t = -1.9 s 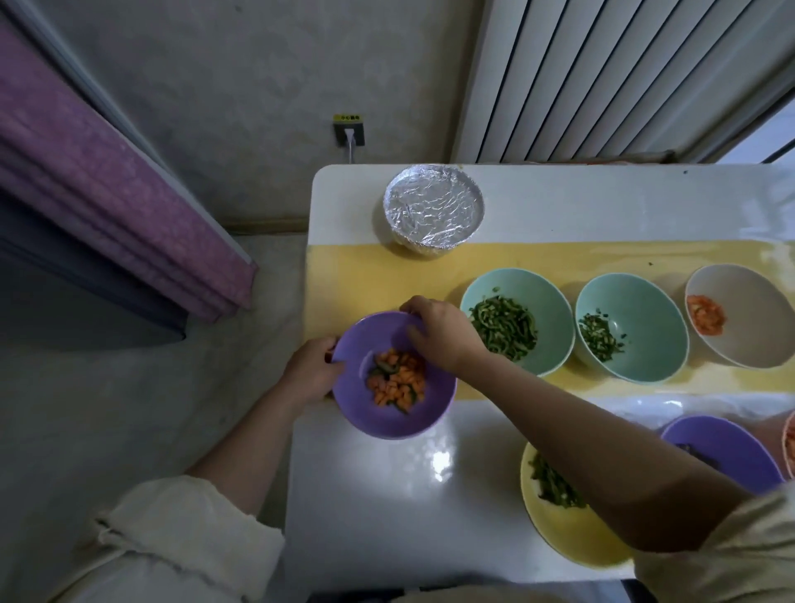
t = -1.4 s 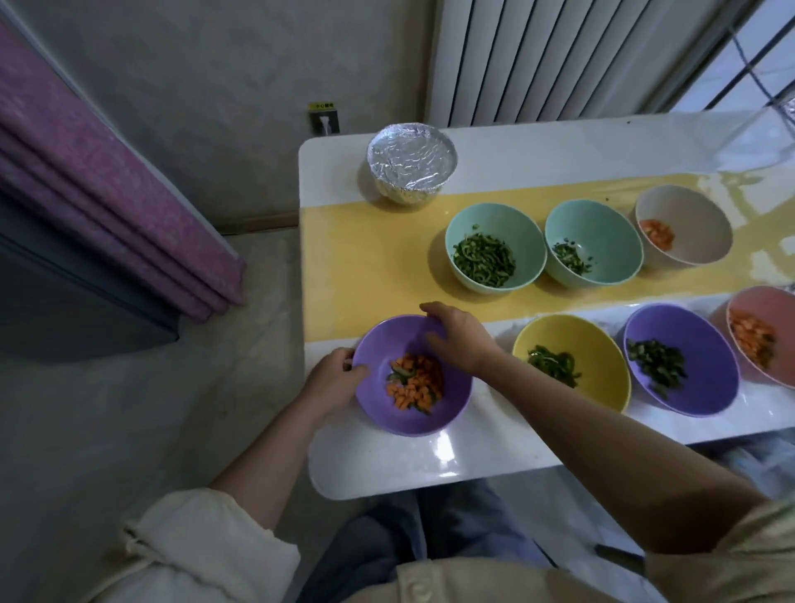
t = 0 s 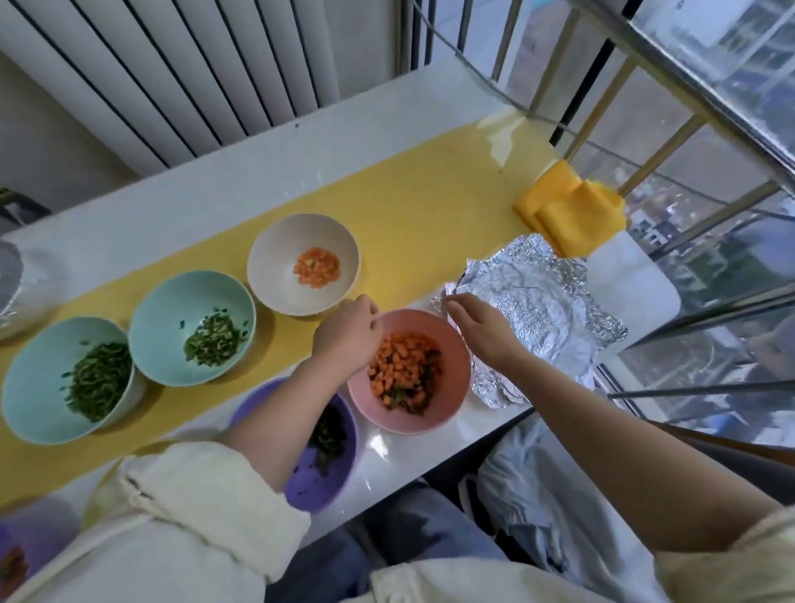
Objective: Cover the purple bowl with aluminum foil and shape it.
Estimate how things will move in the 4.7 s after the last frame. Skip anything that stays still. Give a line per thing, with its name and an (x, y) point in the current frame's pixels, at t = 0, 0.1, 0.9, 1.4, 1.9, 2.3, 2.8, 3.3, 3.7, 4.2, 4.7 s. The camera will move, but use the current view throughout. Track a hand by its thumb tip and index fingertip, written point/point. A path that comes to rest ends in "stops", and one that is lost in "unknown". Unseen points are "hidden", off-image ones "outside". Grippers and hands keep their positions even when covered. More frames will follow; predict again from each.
crinkled aluminum foil sheet: (528, 305) (528, 305) (525, 302) (488, 252) (334, 317) (192, 455) outside outside outside outside outside
left hand: (375, 314)/(373, 305) (390, 299)/(392, 292) (476, 299)/(466, 295) (423, 236)/(422, 231) (277, 297)/(275, 299) (144, 412)/(141, 394) outside outside outside outside outside
right hand: (449, 302)/(445, 298) (452, 301)/(452, 292) (506, 313)/(501, 282) (514, 246)/(567, 225) (366, 284)/(410, 265) (226, 362)/(259, 364) (68, 472)/(87, 476) outside outside/(9, 531) outside outside/(5, 570)

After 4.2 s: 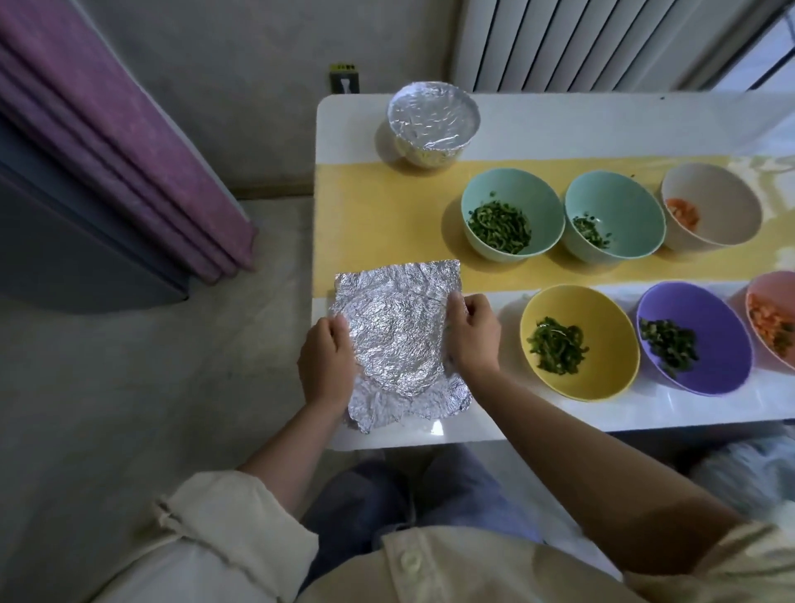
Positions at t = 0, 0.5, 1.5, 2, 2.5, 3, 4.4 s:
crinkled aluminum foil sheet: (400, 342) (403, 343) (405, 343) (404, 342) (408, 341) (422, 324) (406, 324)
left hand: (335, 316)/(341, 344) (334, 313)/(342, 341) (341, 310)/(325, 301) (403, 337)/(373, 300) (366, 322)/(358, 295) (397, 316)/(381, 283) (366, 274)/(383, 274)
right hand: (456, 292)/(453, 314) (459, 292)/(463, 324) (467, 287)/(471, 274) (424, 303)/(425, 280) (449, 296)/(440, 294) (465, 324)/(483, 314) (460, 297)/(452, 283)

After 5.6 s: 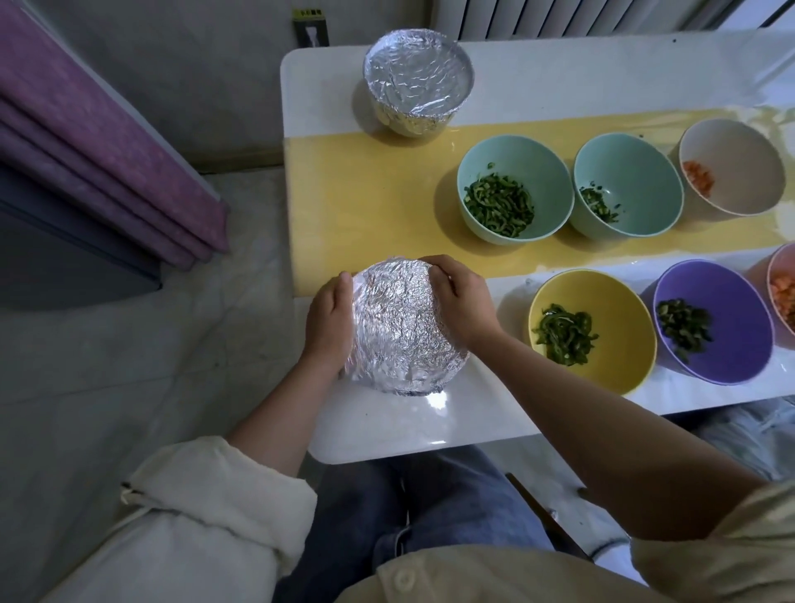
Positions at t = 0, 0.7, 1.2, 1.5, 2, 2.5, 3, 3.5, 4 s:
left hand: (346, 272)/(364, 297) (323, 300)/(329, 319) (317, 304)/(333, 321) (323, 302)/(330, 328) (320, 303)/(330, 314) (343, 293)/(350, 270) (339, 293)/(353, 283) (365, 281)/(364, 280) (362, 277)/(361, 299)
right hand: (434, 268)/(421, 264) (439, 290)/(449, 253) (427, 287)/(427, 257) (429, 286)/(428, 258) (430, 281)/(433, 255) (451, 293)/(449, 313) (448, 293)/(453, 301) (416, 267)/(413, 266) (392, 266)/(387, 260)

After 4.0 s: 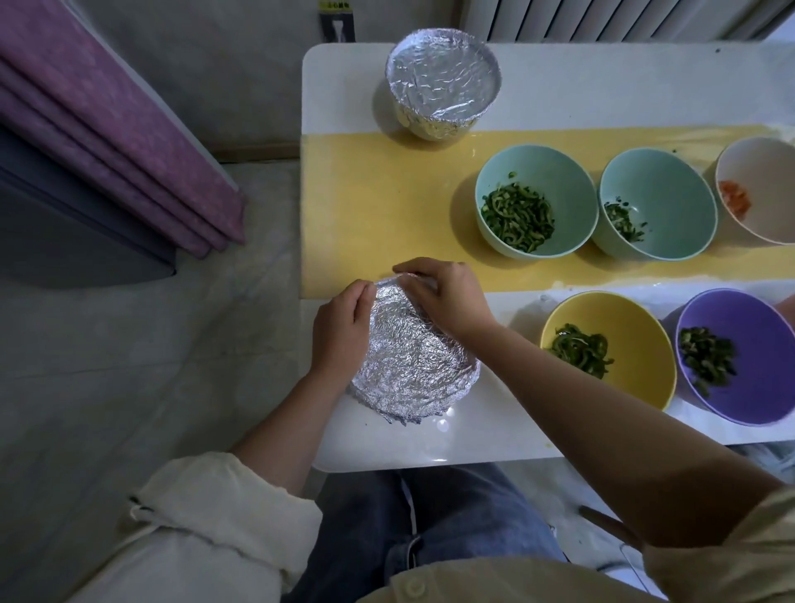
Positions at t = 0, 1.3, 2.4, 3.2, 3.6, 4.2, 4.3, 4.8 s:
purple bowl with diced carrots: (411, 349) (428, 354) (427, 365) (432, 329) (431, 334) (428, 322) stops
crinkled aluminum foil sheet: (411, 348) (427, 352) (425, 364) (430, 328) (430, 332) (427, 321) (427, 318) (428, 309)
left hand: (370, 284)/(367, 307) (356, 318)/(353, 310) (377, 307)/(376, 292) (379, 287)/(372, 270) (390, 285)/(381, 295) (369, 275)/(370, 284) (360, 287)/(362, 312) (347, 329)/(352, 340)
right hand: (401, 275)/(397, 268) (453, 281)/(466, 301) (397, 296)/(386, 285) (455, 267)/(446, 248) (415, 265)/(402, 260) (437, 253)/(430, 249) (445, 253)/(438, 243) (370, 360)/(384, 342)

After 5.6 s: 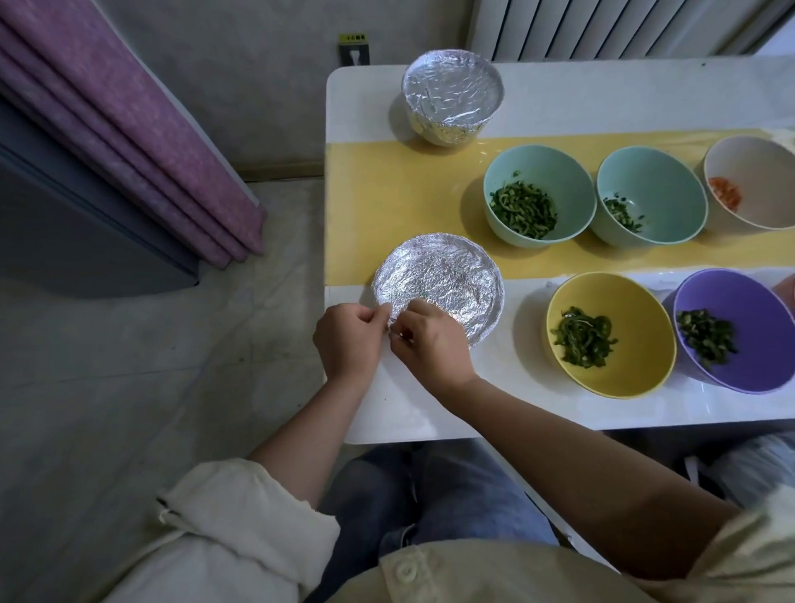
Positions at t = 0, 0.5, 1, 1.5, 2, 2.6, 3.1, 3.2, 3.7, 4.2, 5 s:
left hand: (386, 300)/(379, 331) (378, 304)/(374, 321) (402, 310)/(389, 345) (392, 317)/(387, 338) (387, 310)/(381, 339) (400, 321)/(406, 347) (390, 308)/(395, 336) (397, 306)/(399, 337) (391, 325)/(397, 336) (395, 322)/(399, 344) (397, 317)/(395, 336)
right hand: (401, 335)/(407, 341) (395, 349)/(409, 339) (404, 342)/(418, 343) (413, 346)/(423, 345) (420, 352)/(435, 348) (415, 336)/(427, 348) (428, 348)/(444, 350) (424, 348)/(436, 350) (419, 351)/(432, 341) (412, 342)/(423, 347) (421, 342)/(430, 352)

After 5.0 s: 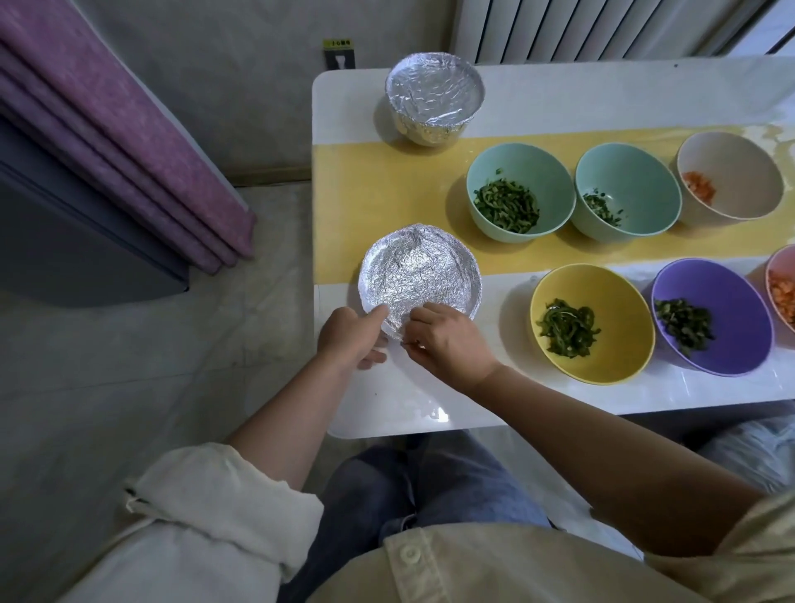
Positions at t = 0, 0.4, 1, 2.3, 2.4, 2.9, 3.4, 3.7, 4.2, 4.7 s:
purple bowl with diced carrots: (420, 282) (420, 281) (411, 282) (414, 274) (415, 273) (411, 275) (409, 275) (408, 276) (410, 272) (404, 271)
crinkled aluminum foil sheet: (420, 277) (420, 276) (411, 277) (414, 269) (415, 269) (411, 271) (409, 270) (408, 271) (410, 267) (403, 267)
left hand: (385, 312)/(383, 331) (381, 316)/(382, 332) (366, 294)/(367, 324) (367, 314)/(365, 334) (372, 313)/(370, 334) (362, 299)/(364, 328) (348, 302)/(346, 324) (349, 300)/(348, 323) (364, 310)/(361, 331) (363, 292)/(359, 336)
right hand: (409, 336)/(418, 345) (403, 336)/(412, 343) (396, 329)/(409, 338) (392, 331)/(400, 334) (394, 326)/(400, 332) (403, 332)/(408, 330) (396, 328)/(401, 335) (396, 330)/(401, 336) (392, 329)/(394, 331) (399, 328)/(404, 330)

